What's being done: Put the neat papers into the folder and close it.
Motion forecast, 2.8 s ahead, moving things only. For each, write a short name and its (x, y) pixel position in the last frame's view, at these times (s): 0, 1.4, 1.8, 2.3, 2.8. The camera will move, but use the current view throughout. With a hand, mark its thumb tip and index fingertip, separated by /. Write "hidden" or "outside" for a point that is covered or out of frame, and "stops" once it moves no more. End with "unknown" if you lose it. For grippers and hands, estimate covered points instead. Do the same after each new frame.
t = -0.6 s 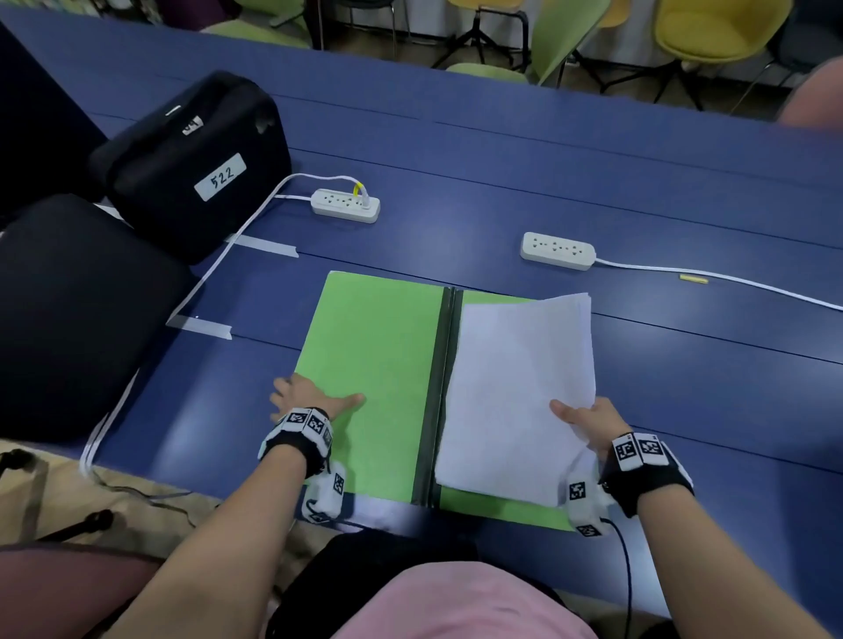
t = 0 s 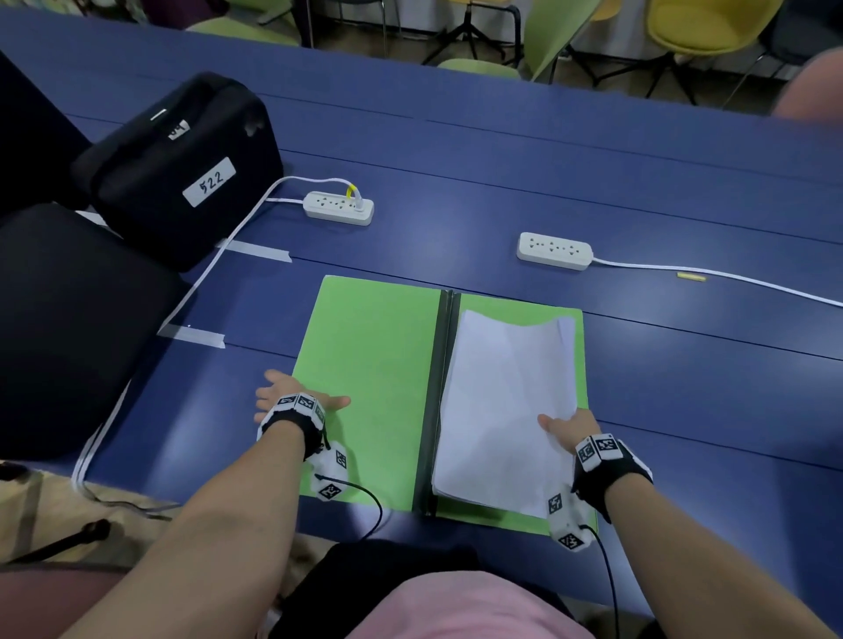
green folder: (440, 398) (520, 405) (519, 409) (463, 392) (414, 384)
left hand: (350, 401)/(274, 384) (488, 381)/(491, 384) (459, 405)/(432, 387) (382, 390)/(399, 379) (346, 378)/(330, 367)
right hand: (539, 418)/(573, 417) (568, 412)/(585, 387) (575, 444)/(588, 442) (528, 432)/(523, 429) (476, 430)/(470, 429)

